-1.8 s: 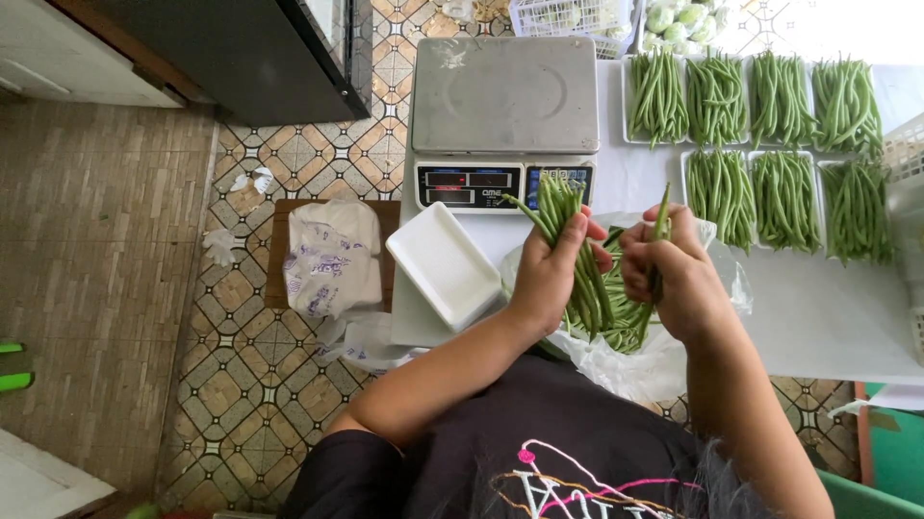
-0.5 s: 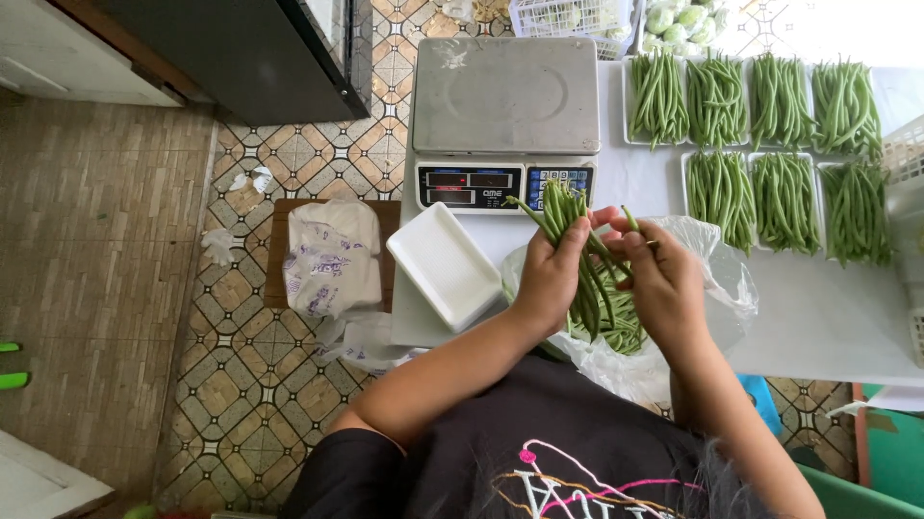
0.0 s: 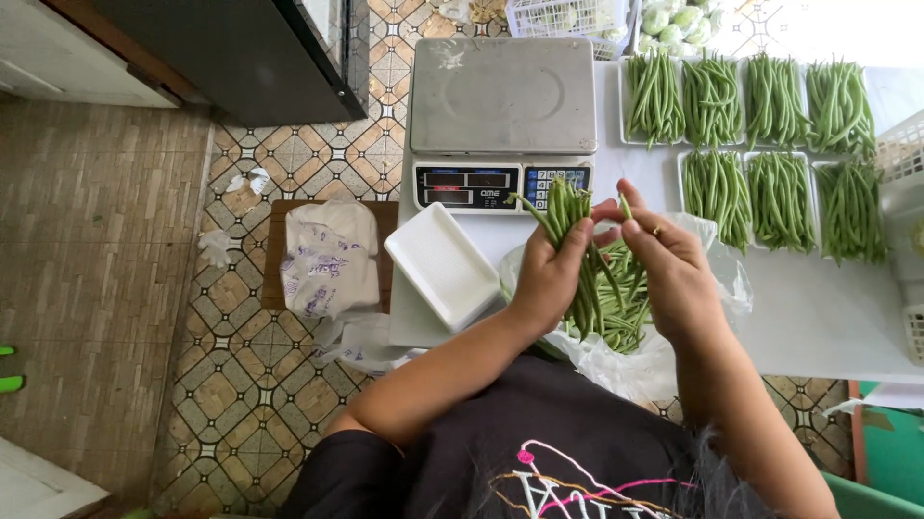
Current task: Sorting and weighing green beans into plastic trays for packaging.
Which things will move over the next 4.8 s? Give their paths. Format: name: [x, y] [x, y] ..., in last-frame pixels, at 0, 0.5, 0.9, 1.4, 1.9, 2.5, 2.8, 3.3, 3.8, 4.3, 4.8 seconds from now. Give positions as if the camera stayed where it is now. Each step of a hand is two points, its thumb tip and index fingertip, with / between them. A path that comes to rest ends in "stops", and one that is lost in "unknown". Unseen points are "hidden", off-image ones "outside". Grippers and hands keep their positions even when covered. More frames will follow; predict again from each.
bunch of green beans: [576, 248] [582, 241] [607, 251] [617, 274] [605, 307] [604, 320] [610, 324] [603, 297] [609, 276] [462, 194] [367, 263]
left hand: [591, 215]/[603, 208] [598, 216]/[595, 208] [632, 242]/[625, 233] [659, 273]/[638, 238] [640, 285]/[640, 299] [641, 309]/[648, 308] [650, 317]/[649, 309] [639, 285]/[637, 274] [637, 264]/[634, 251] [488, 167]/[482, 143] [361, 232]/[364, 220]
right hand: [628, 223]/[602, 204] [605, 222]/[596, 190] [679, 190]/[633, 160] [703, 196]/[649, 178] [599, 204]/[581, 188] [610, 234]/[593, 220] [620, 223]/[604, 219] [629, 243]/[627, 232] [658, 197]/[660, 166] [572, 203]/[568, 185] [479, 257]/[484, 252]

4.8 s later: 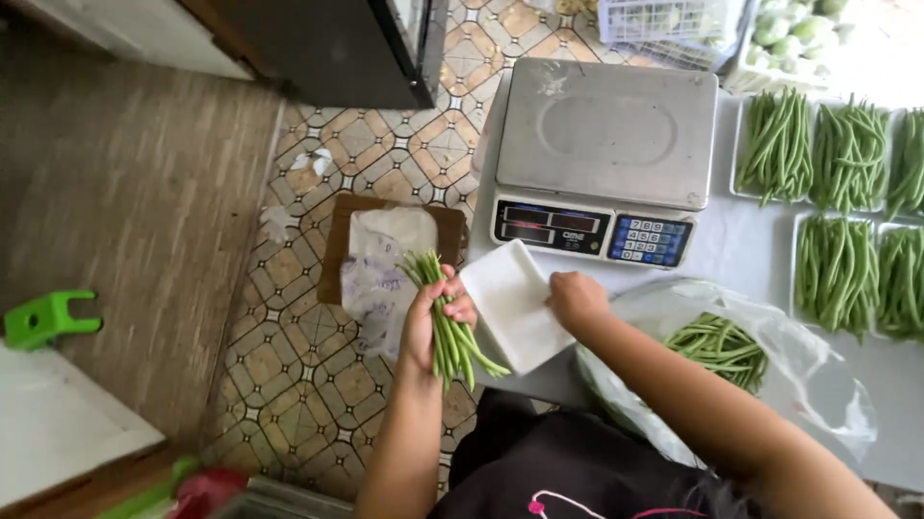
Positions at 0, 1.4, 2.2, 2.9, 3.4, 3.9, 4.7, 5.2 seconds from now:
bunch of green beans: [445, 317] [534, 236] [584, 228] [620, 244] [643, 133] [618, 117] [613, 128] [609, 129]
white plastic tray: [517, 304] [611, 122] [611, 122] [611, 122] [611, 122] [611, 122] [611, 122] [606, 115]
left hand: [442, 284]/[446, 269] [529, 199]/[535, 201] [608, 207]/[604, 195] [566, 181]/[548, 117] [542, 93]/[541, 93] [602, 144]/[613, 75] [588, 157]/[598, 105] [548, 120]/[549, 93]
right hand: [552, 305]/[558, 299] [535, 202]/[547, 152] [567, 261]/[568, 206] [588, 265]/[597, 255] [658, 154]/[644, 137] [615, 142]/[609, 118] [643, 134]/[634, 110] [701, 98]/[678, 79]

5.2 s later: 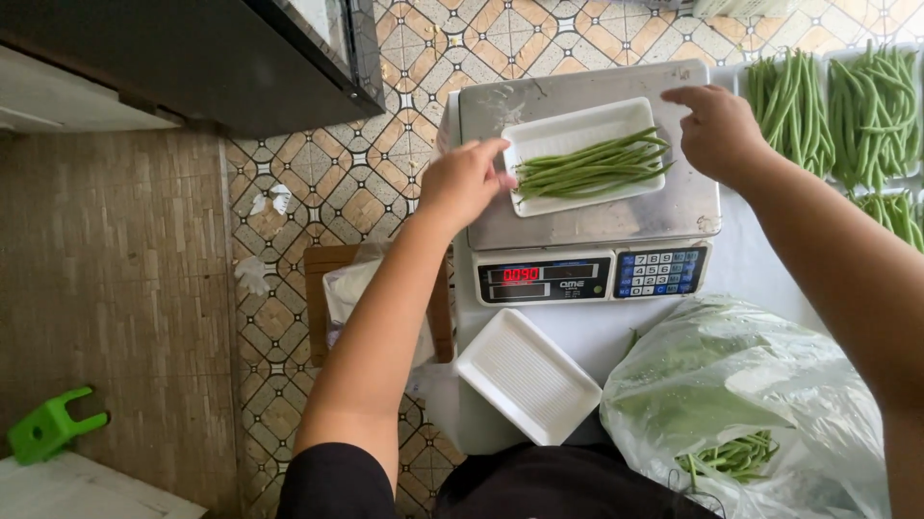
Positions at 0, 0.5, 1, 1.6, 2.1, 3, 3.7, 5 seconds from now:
clear plastic bag of green beans: [739, 414] [739, 414] [739, 414] [739, 414] [739, 414] [756, 425] [781, 449] [813, 484]
left hand: [515, 182]/[508, 144] [511, 175]/[501, 142] [509, 169]/[502, 141] [511, 171]/[505, 141] [505, 161]/[501, 140] [764, 433]/[816, 412] [733, 409]/[812, 408] [768, 465]/[850, 444]
right hand: [698, 122]/[664, 96] [682, 157]/[688, 143] [672, 164]/[675, 147] [701, 164]/[694, 149] outside [817, 462]/[812, 423] [730, 441]/[721, 399] [719, 322]/[744, 318]

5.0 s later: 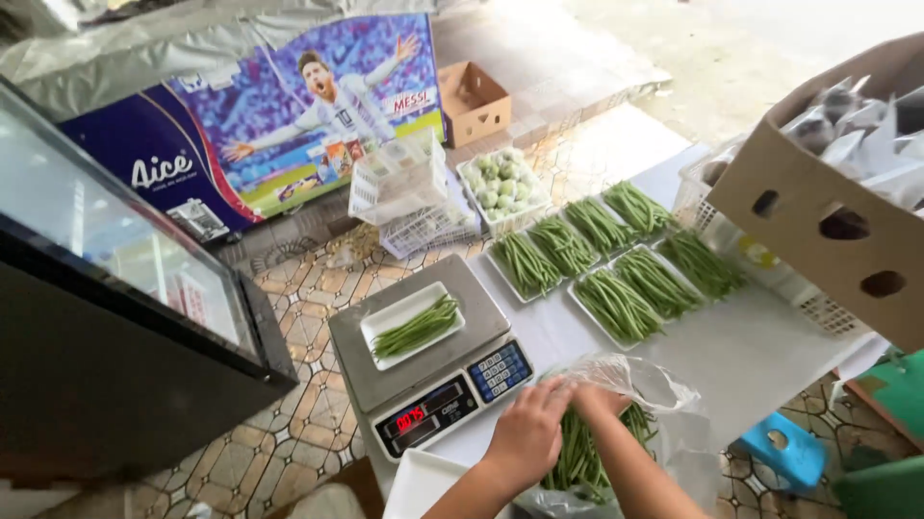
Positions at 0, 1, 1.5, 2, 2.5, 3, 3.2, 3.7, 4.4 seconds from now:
small bunch of green beans: hidden [586, 421] [636, 396] [600, 472] [549, 509] [549, 440] [553, 443] [546, 450] [541, 444]
clear plastic bag of green beans: [618, 440] [585, 449] [579, 444] stops
left hand: [555, 427]/[574, 384] [555, 386]/[562, 362] [583, 449]/[591, 456] [588, 408]/[646, 454] [584, 495]/[585, 501] [568, 442]/[574, 438] [570, 447]/[576, 441] [568, 455]/[571, 442] [573, 457]/[565, 427]
right hand: [567, 395]/[586, 386] [574, 432]/[572, 420] [628, 400]/[634, 386] [582, 492]/[587, 488] [658, 452]/[642, 420] [611, 416]/[608, 415] [593, 394]/[593, 371] [566, 380]/[564, 359] [552, 396]/[550, 370]

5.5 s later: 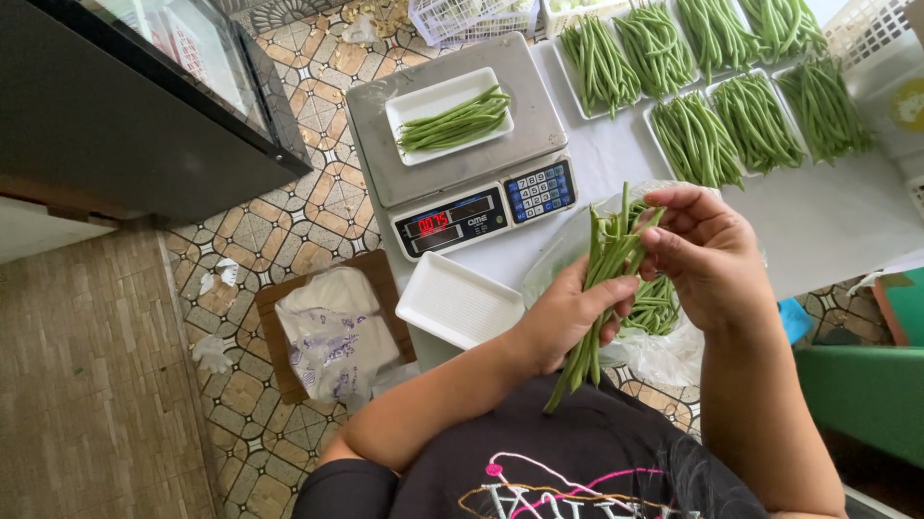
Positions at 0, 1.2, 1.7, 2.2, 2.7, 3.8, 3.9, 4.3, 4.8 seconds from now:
small bunch of green beans: [606, 285] [580, 277] [568, 255] [561, 256] [570, 261] [554, 246] stops
left hand: [634, 281]/[636, 275] [608, 256]/[611, 248] [598, 261]/[570, 233] [592, 251]/[573, 229] [583, 253]/[599, 234] [582, 256]/[565, 229] [578, 252]/[560, 224] [561, 241]/[558, 229] [542, 227]/[564, 227]
right hand: [648, 238]/[650, 201] [670, 200]/[670, 187] [551, 251]/[573, 251] [560, 218]/[569, 223] [627, 175]/[641, 149] [548, 232]/[558, 224] [534, 244]/[549, 225] [540, 222]/[541, 224] [548, 225]/[552, 228]

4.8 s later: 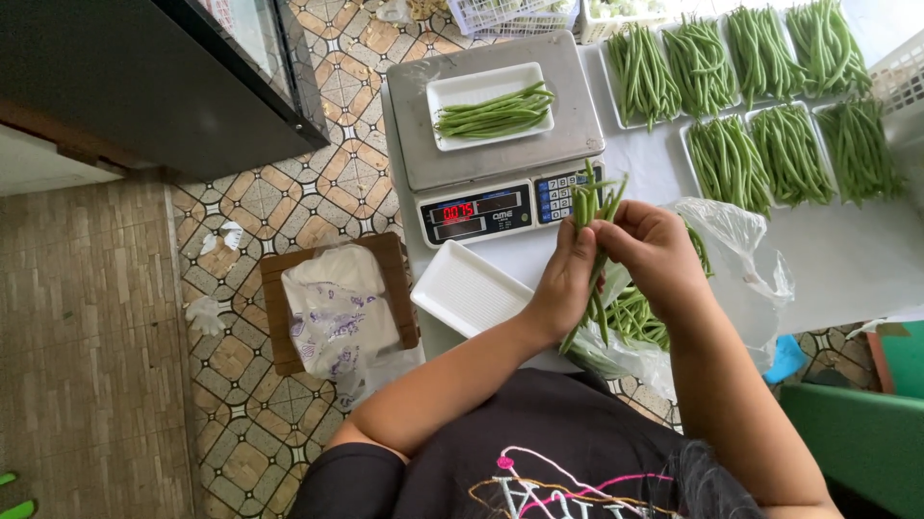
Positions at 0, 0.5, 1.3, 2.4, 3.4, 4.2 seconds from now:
small bunch of green beans: [591, 251] [568, 243] [579, 238] [585, 237] [556, 227] [435, 202]
left hand: [585, 227]/[604, 231] [562, 205]/[573, 221] [569, 213]/[578, 223] [611, 237]/[603, 241] [580, 217]/[565, 235] [442, 161]/[458, 167]
right hand: [590, 226]/[593, 230] [583, 229]/[583, 241] [612, 230]/[607, 238] [618, 207]/[613, 205] [584, 214]/[574, 199] [502, 139]/[479, 113]

